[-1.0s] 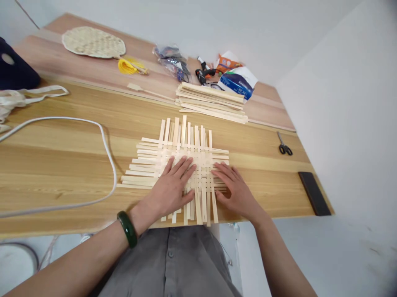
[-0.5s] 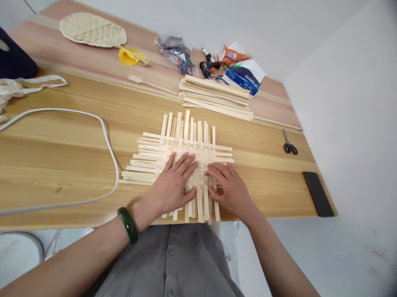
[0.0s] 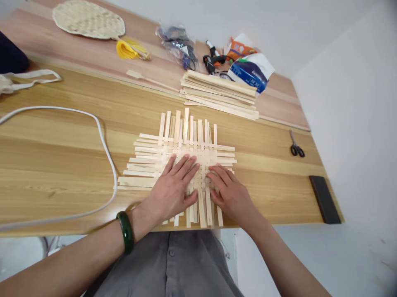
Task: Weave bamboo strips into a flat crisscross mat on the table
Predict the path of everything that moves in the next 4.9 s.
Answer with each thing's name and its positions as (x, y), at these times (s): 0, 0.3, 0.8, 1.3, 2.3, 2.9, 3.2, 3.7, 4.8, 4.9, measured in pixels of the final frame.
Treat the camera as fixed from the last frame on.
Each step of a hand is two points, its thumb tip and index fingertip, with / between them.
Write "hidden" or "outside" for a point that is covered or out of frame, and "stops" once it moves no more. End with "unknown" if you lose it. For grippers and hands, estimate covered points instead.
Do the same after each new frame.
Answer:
left hand: (197, 189)/(200, 166) (198, 189)/(200, 166) (197, 189)/(199, 167) (206, 184)/(208, 162) (213, 184)/(211, 161) (214, 186)/(211, 161) (213, 186)/(211, 160) (214, 185)/(211, 161) (183, 183)/(181, 160) (183, 180)/(181, 157)
right hand: (215, 187)/(205, 175) (214, 187)/(204, 174) (225, 204)/(215, 189) (236, 196)/(236, 185) (233, 188)/(231, 190) (233, 187)/(231, 189) (232, 187)/(231, 189) (232, 186)/(232, 186) (190, 190)/(193, 165) (187, 185)/(190, 161)

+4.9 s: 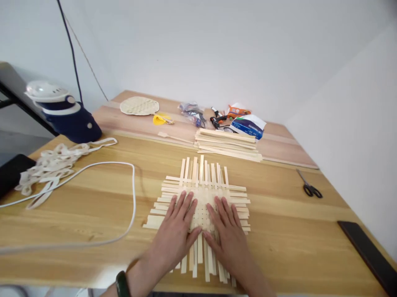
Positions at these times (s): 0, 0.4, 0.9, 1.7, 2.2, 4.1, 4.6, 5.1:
woven bamboo mat: (201, 210) (204, 199) (206, 195) stops
left hand: (200, 225)/(199, 200) (198, 207)/(200, 190) (213, 261)/(229, 235) (209, 261)/(226, 235) (206, 257)/(226, 234) unknown
right hand: (204, 231)/(206, 205) (223, 208)/(223, 190) (242, 169)/(238, 163) (229, 154)/(226, 154) (229, 154)/(227, 155) (228, 139)/(226, 141) (226, 141)/(226, 144) (234, 137)/(232, 141)

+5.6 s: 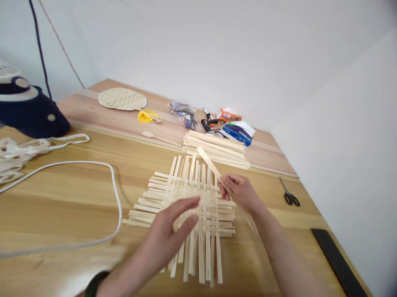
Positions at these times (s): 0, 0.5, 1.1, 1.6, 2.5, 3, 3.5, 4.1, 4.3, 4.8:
woven bamboo mat: (191, 206) (191, 206) (191, 206) (191, 206) (191, 206) (191, 206) (191, 206) (187, 217) stops
flat bamboo strip: (226, 186) (211, 221) (212, 218) (209, 220) (214, 225) (243, 192) (234, 191) (235, 198) (232, 196) (231, 199)
flat bamboo strip: (226, 186) (211, 223) (220, 223) (227, 149) hidden hidden hidden hidden hidden hidden
left hand: (198, 216)/(201, 200) (201, 194)/(202, 199) (196, 195)/(197, 199) (194, 196)/(195, 204) (198, 199)/(199, 204) (203, 248)/(212, 245) (206, 246)/(215, 244) (212, 196)/(213, 188) (208, 195)/(211, 190) (206, 196)/(210, 192)
right hand: (220, 177)/(222, 189) (205, 210)/(202, 221) (214, 200)/(211, 209) (222, 148)/(218, 147) (200, 212)/(198, 218) (227, 179)/(230, 185) (215, 179)/(223, 182) (216, 185)/(220, 189) (216, 187)/(218, 189) (214, 187)/(216, 188)

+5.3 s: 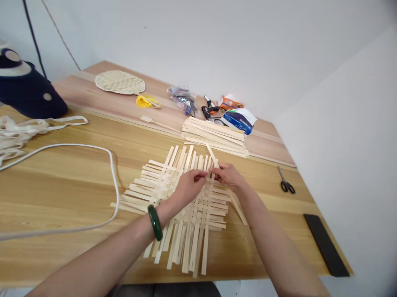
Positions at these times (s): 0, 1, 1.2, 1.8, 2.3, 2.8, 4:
flat bamboo strip: (226, 181) (227, 182) (226, 180) (228, 180) (228, 179) (242, 177) (241, 180)
left hand: (203, 179)/(210, 176) (209, 176)/(209, 167) (212, 172)/(207, 168) (212, 169)/(207, 166) (212, 166)/(209, 165) (209, 169)/(208, 168) (197, 165)/(204, 161)
right hand: (209, 169)/(213, 171) (216, 174)/(213, 173) (219, 175)/(212, 173) (219, 174)/(213, 173) (219, 175)/(217, 174) (230, 162)/(229, 171) (221, 174)/(216, 177)

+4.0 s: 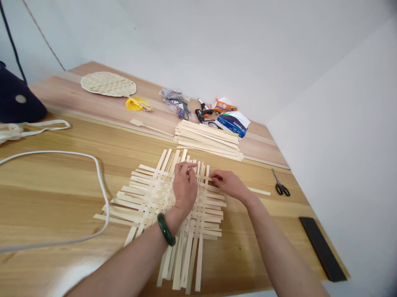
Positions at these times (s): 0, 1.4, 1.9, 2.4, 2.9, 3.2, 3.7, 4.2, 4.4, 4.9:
flat bamboo strip: (235, 186) (223, 187) (223, 184) (226, 183) (235, 184) (237, 190) (243, 194) (247, 197) (247, 195) (245, 195)
left hand: (190, 171)/(197, 167) (184, 179)/(193, 177) (188, 179)/(195, 169) (190, 181)/(196, 173) (190, 179)/(194, 174) (191, 179)/(193, 175) stops
right hand: (215, 179)/(210, 182) (198, 164)/(193, 165) (200, 162)/(198, 164) (199, 163)/(197, 165) (221, 182)/(221, 186) (222, 184)/(223, 191) (224, 186)/(225, 194) (225, 186)/(225, 194) (225, 187)/(223, 192) (225, 187)/(222, 191)

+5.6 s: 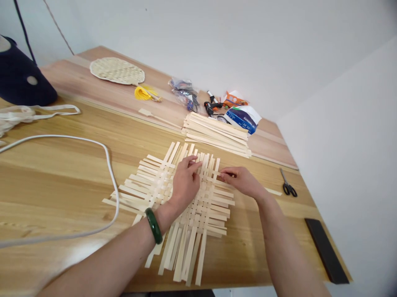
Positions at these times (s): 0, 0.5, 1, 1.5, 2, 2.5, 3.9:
flat bamboo strip: (239, 181) (225, 178) (225, 178) (225, 178) (225, 178) (231, 180) (234, 185)
left hand: (193, 173)/(204, 164) (189, 164)/(195, 160) (187, 164)/(195, 161) (189, 168)/(197, 158) (192, 168)/(197, 161) (191, 167)/(197, 163) (190, 168)/(196, 159)
right hand: (221, 175)/(219, 181) (212, 160)/(208, 156) (201, 154)/(197, 154) (201, 152)/(195, 143) (201, 154)/(195, 145) (232, 176)/(230, 178) (233, 181)/(232, 184)

